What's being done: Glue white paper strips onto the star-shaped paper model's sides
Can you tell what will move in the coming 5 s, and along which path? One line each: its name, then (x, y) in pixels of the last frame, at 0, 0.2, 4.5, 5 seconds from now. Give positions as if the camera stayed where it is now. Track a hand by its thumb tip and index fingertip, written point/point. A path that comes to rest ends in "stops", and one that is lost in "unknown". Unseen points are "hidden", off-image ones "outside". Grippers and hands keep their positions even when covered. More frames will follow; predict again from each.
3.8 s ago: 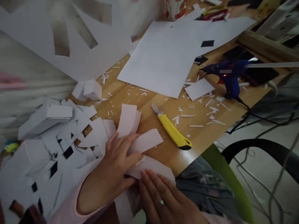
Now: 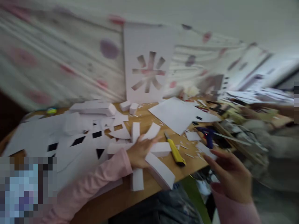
small white paper strip: (206, 150) (203, 159) (189, 159) (205, 154)
left hand: (154, 171)/(161, 140) (153, 175)/(160, 151) unknown
right hand: (207, 155)/(211, 152) (204, 164)/(208, 160) (214, 145)/(212, 155) (218, 146)/(216, 151)

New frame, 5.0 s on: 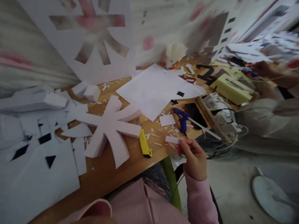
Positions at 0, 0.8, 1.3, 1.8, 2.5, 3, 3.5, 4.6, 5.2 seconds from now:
small white paper strip: (172, 140) (172, 128) (163, 131) stops
right hand: (180, 140)/(180, 142) (170, 129)/(173, 128) (117, 146)/(116, 136) (117, 142)/(116, 141) (119, 143)/(119, 138) (119, 143)/(119, 138) (118, 146)/(120, 137) (126, 138)/(122, 137) (158, 137)/(158, 155)

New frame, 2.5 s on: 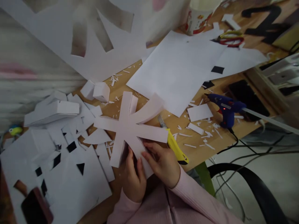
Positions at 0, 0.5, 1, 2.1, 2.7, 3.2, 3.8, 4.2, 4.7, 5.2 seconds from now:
left hand: (138, 159)/(131, 147) (139, 159)/(132, 147) (139, 159)/(141, 145) (141, 157)/(141, 146) (137, 158)/(140, 145) (137, 160)/(140, 145) (136, 157)/(141, 143) (136, 158)/(142, 143) (130, 161)/(137, 142) (133, 146)/(147, 137)
right hand: (144, 153)/(142, 145) (144, 152)/(143, 145) (143, 155)/(143, 142) (153, 149)/(148, 148) (202, 151)/(206, 177) (180, 163)/(178, 164) (195, 182)/(202, 172) outside (141, 171)/(148, 144) (151, 162)/(150, 147)

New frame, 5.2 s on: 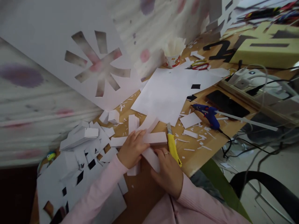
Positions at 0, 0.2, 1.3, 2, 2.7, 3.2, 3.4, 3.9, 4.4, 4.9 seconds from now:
left hand: (140, 154)/(149, 145) (141, 151)/(148, 146) (143, 154)/(148, 148) (147, 129)/(145, 133) (160, 131)/(157, 127) stops
right hand: (155, 167)/(152, 154) (151, 162)/(151, 155) (153, 161)/(152, 154) (153, 161)/(153, 155) (152, 159)/(154, 155) (149, 161)/(153, 155) (154, 163)/(153, 152) (153, 161)/(151, 151) (157, 152)/(151, 153) (157, 151)/(150, 152)

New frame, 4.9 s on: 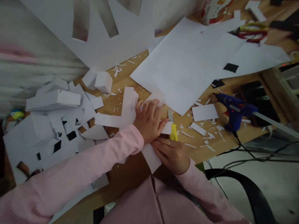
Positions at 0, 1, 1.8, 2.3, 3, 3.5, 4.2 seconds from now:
right hand: (156, 145)/(148, 143) (199, 144)/(195, 161) unknown

